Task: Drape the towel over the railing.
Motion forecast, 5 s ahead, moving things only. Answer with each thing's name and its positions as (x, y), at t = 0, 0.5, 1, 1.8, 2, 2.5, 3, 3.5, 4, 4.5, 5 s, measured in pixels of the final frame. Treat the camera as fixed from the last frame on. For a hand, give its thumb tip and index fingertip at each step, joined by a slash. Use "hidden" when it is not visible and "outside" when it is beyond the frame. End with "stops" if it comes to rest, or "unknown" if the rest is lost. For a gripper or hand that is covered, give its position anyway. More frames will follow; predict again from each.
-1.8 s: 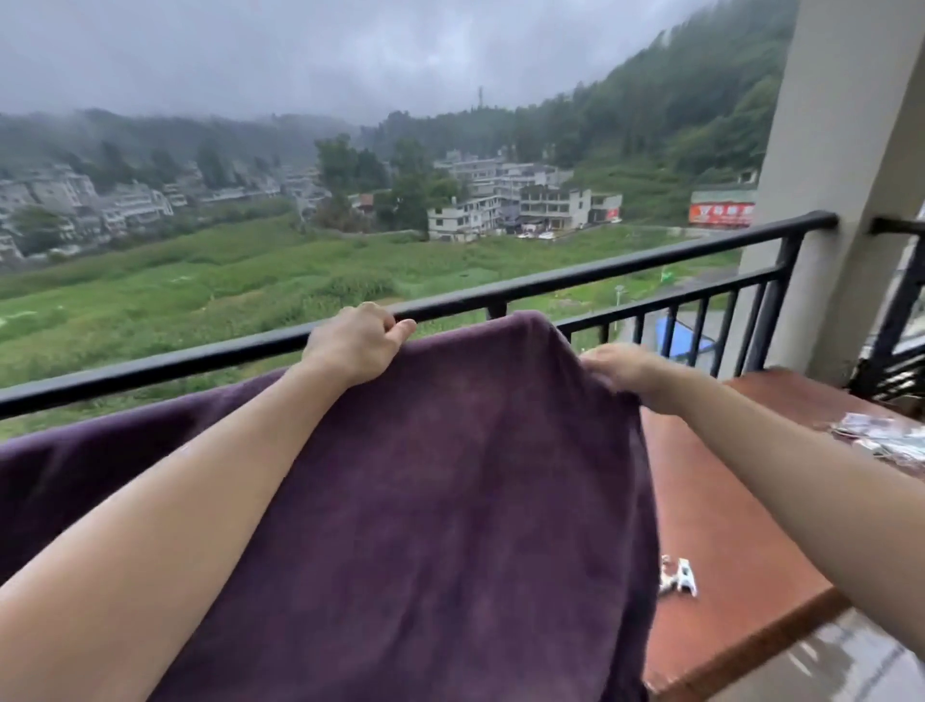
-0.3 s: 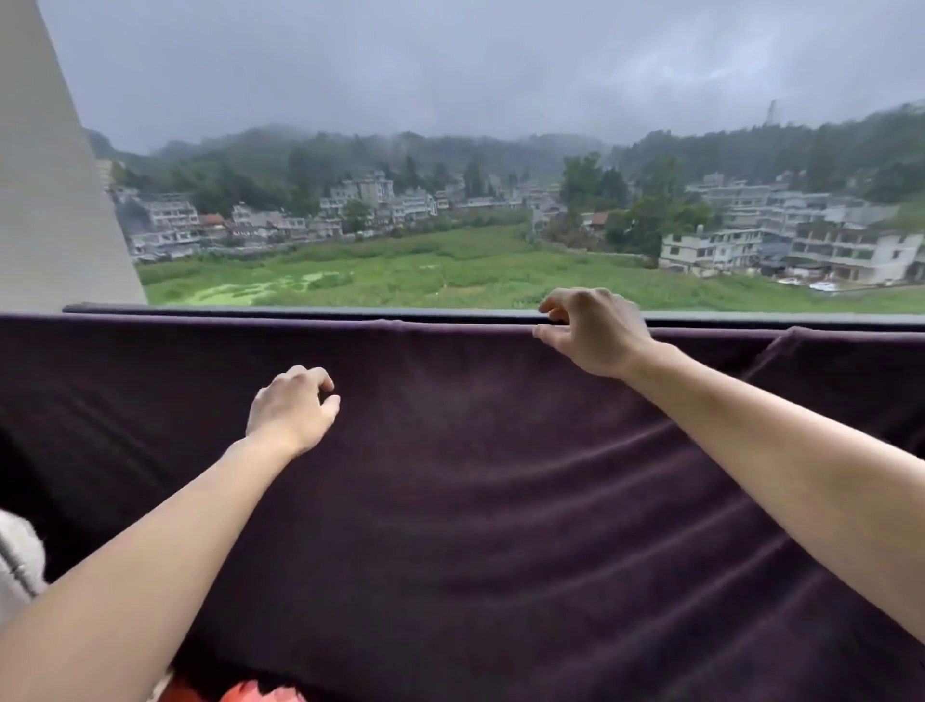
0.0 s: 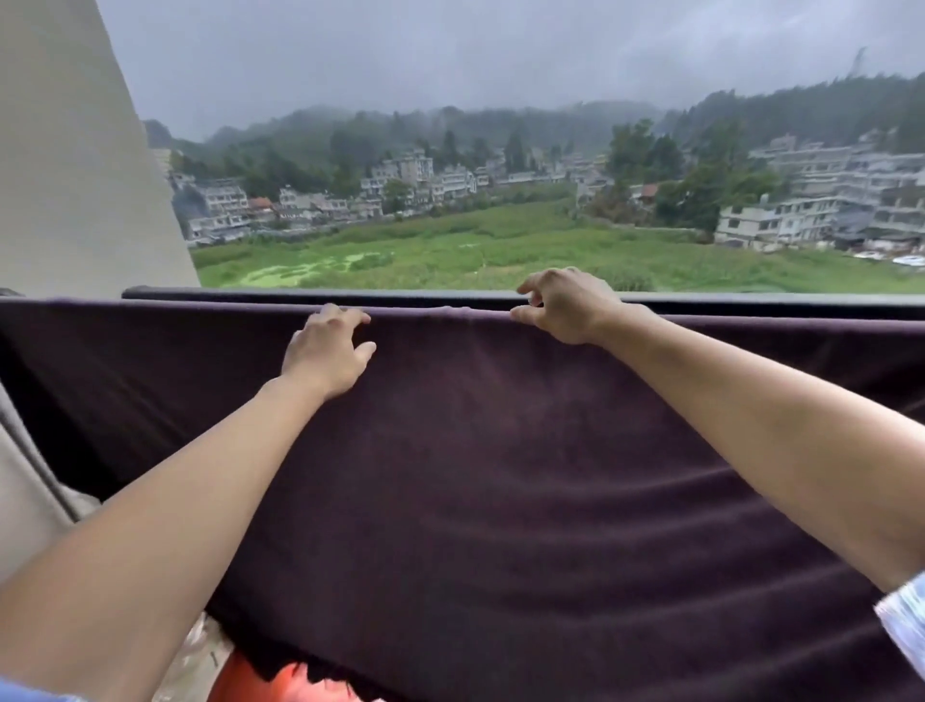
purple towel: (462, 492) (434, 451) (339, 426) (241, 420) (217, 424) (127, 411) (142, 409) (169, 403) (138, 399) (79, 372) (100, 387)
left hand: (372, 343)/(364, 317) (398, 329)/(399, 315) (317, 276)/(315, 283) (153, 315)/(158, 300) (157, 313)/(158, 300) (131, 303)/(130, 305) (31, 314)/(0, 319) (17, 329)/outside outside outside outside
right hand: (510, 311)/(519, 297) (476, 283)/(485, 291) (432, 252)/(442, 263) (230, 315)/(247, 304) (238, 308)/(244, 304) (148, 258)/(160, 264) (111, 307)/(137, 293) (89, 307)/(106, 296) (51, 305)/(68, 299) (11, 262)/(25, 271) (20, 301)/(58, 315)

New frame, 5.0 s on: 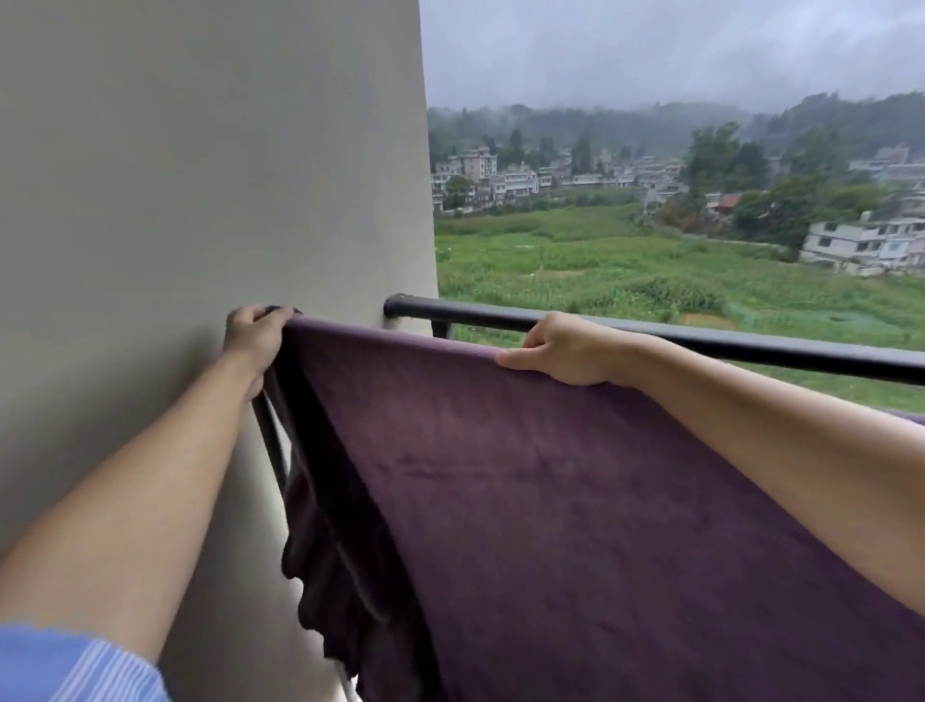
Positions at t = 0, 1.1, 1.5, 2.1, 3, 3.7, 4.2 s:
purple towel: (593, 521) (454, 448) (480, 473) (547, 522) outside stops
left hand: (291, 308)/(290, 317) (178, 279)/(165, 274) (248, 341)/(211, 331) (364, 318)/(371, 317) outside unknown
right hand: (493, 353)/(533, 379) (404, 297)/(409, 307) (395, 307)/(400, 322) (498, 362)/(518, 361) outside unknown

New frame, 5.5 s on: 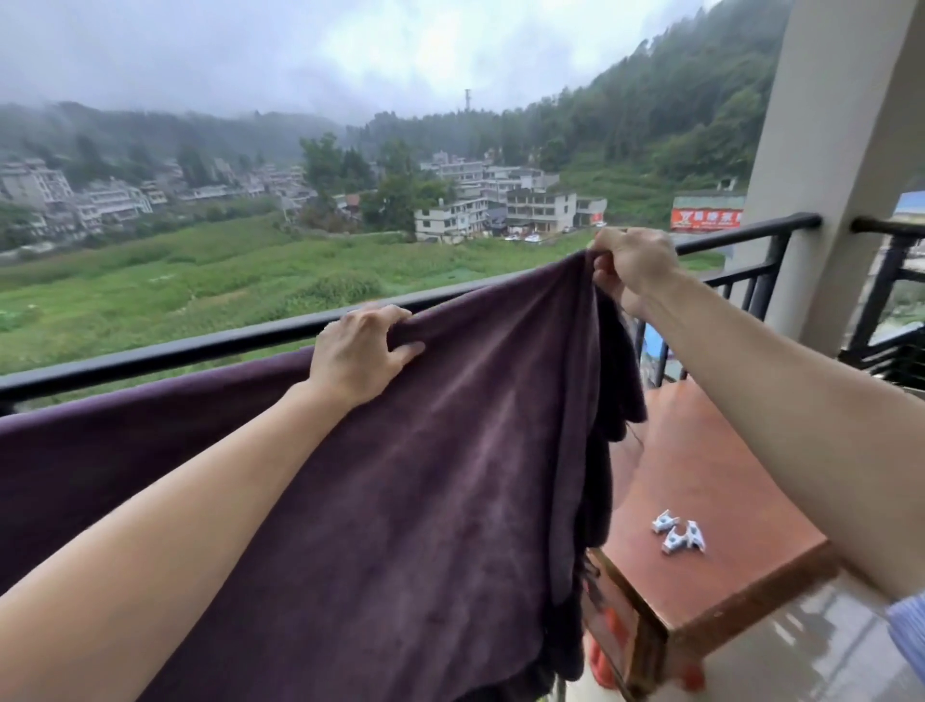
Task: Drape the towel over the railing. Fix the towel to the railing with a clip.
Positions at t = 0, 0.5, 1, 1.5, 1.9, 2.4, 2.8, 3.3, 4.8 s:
purple towel: (376, 507) (361, 551) (353, 523) (357, 500) (378, 490) (399, 511) (350, 530) (360, 497) (519, 478)
left hand: (420, 338)/(408, 313) (381, 387)/(367, 398) (405, 320)/(389, 308) (422, 345)/(403, 329) (416, 327)/(409, 329) (457, 345)/(448, 346) (342, 335)/(300, 373) (378, 325)/(348, 353) (670, 521)/(660, 527)
right hand: (588, 244)/(600, 241) (612, 385)/(606, 390) (588, 286)/(604, 275) (592, 295)/(597, 296) (652, 228)/(649, 235) (668, 340)/(667, 344) (488, 291)/(492, 287) (523, 290)/(547, 314) (747, 528)/(745, 534)

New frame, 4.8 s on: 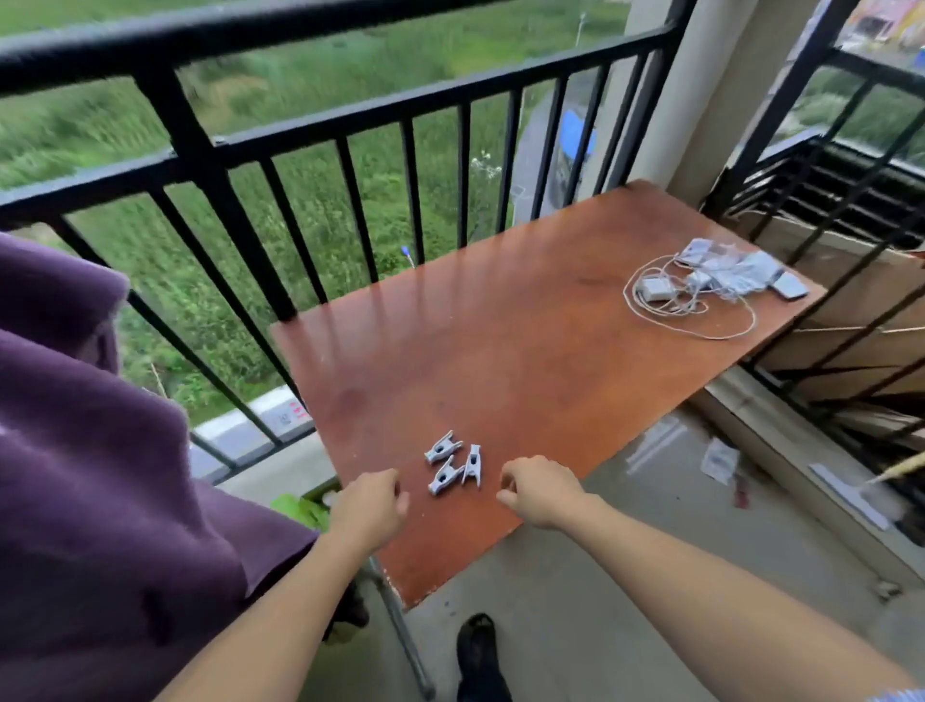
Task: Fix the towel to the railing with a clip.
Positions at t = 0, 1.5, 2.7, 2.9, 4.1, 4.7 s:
purple towel: (108, 492) (108, 492) outside outside outside outside
white plastic clip: (473, 465) (256, 307) outside outside outside outside
left hand: (405, 488)/(394, 495) (192, 503)/(173, 504) outside outside outside outside
right hand: (502, 490)/(505, 488) (259, 307)/(281, 309) outside outside outside outside

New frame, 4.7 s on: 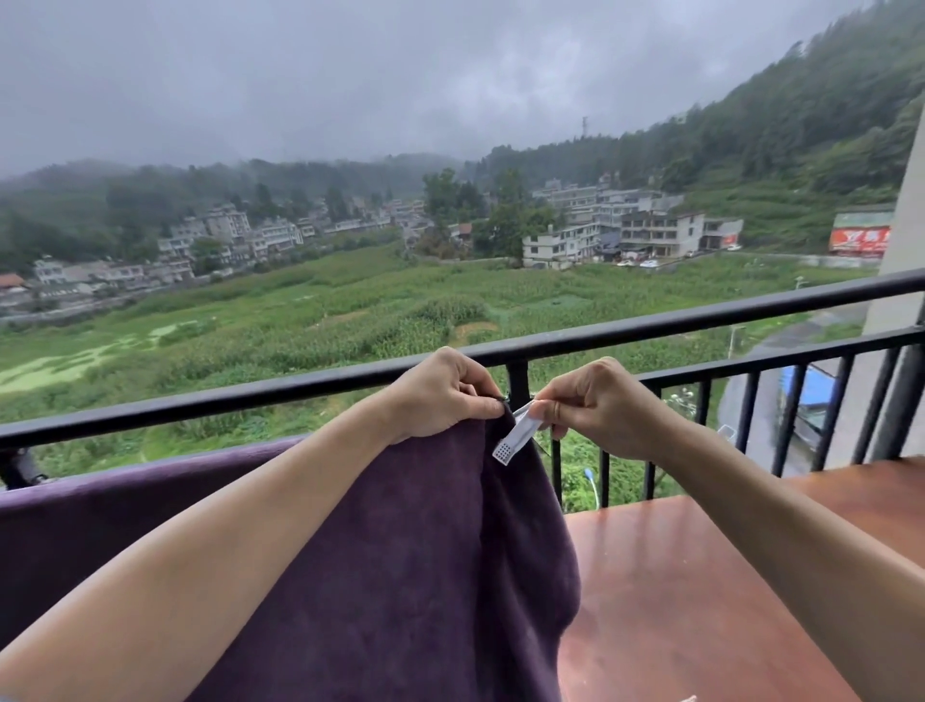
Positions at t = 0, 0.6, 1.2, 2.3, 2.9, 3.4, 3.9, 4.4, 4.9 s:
purple towel: (354, 572) (321, 594) (295, 651) outside stops
white plastic clip: outside outside outside outside (751, 701) outside outside outside outside
left hand: (508, 408)/(503, 413) (467, 393)/(405, 420) (445, 407)/(428, 423) outside outside outside outside outside outside
right hand: (526, 408)/(524, 416) (490, 474)/(500, 424) (524, 496)/(530, 457) outside/(703, 697) outside outside outside outside outside

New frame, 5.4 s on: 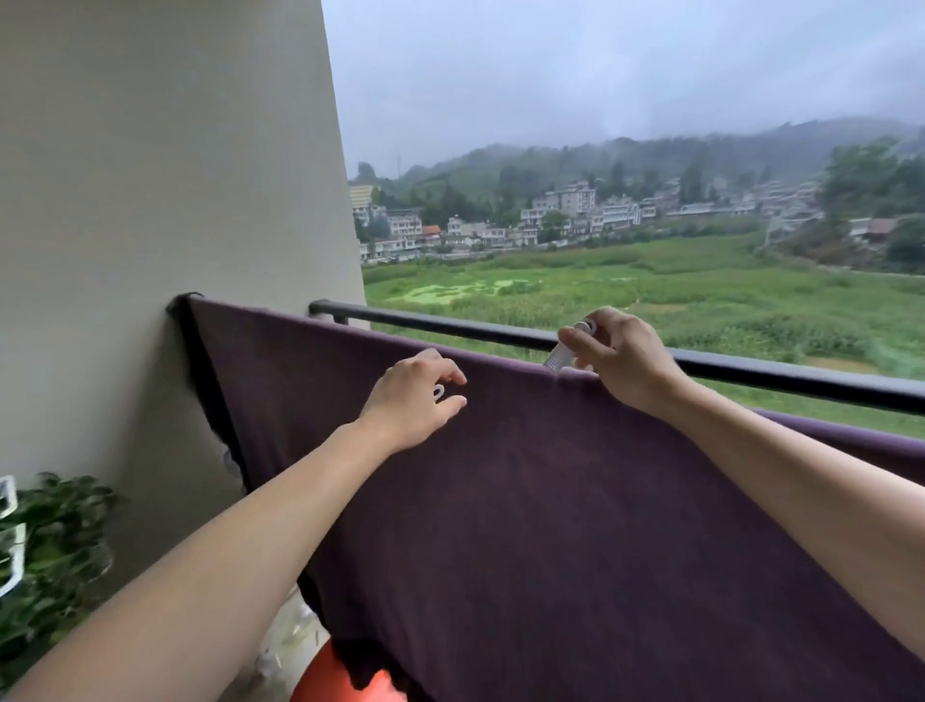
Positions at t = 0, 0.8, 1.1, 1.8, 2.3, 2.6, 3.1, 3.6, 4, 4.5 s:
purple towel: (535, 521) (535, 521) (535, 521) (535, 521) (524, 495) (517, 489) (511, 487) (502, 479) (494, 474) (487, 470)
white plastic clip: (568, 349) (552, 347) (539, 356) (533, 356) (528, 355) (524, 355) (524, 355) (510, 344) stops
white plastic clip: (438, 391) (451, 360) (455, 351) hidden hidden hidden hidden hidden hidden hidden
left hand: (465, 400)/(467, 386) (503, 386)/(498, 366) (500, 383)/(501, 370) (492, 383)/(495, 371) (510, 371)/(514, 365) (515, 361)/(511, 364) (514, 343)/(511, 347) (508, 333)/(503, 342) (509, 334)/(505, 341) (505, 360)/(512, 352)
right hand: (561, 329)/(578, 342) (564, 330)/(568, 343) (550, 332)/(550, 344) (547, 336)/(544, 354) (544, 332)/(547, 343) (540, 333)/(542, 340) (540, 334)/(542, 342) (512, 346)/(520, 335) (516, 363)/(519, 361) (517, 378)/(532, 367)

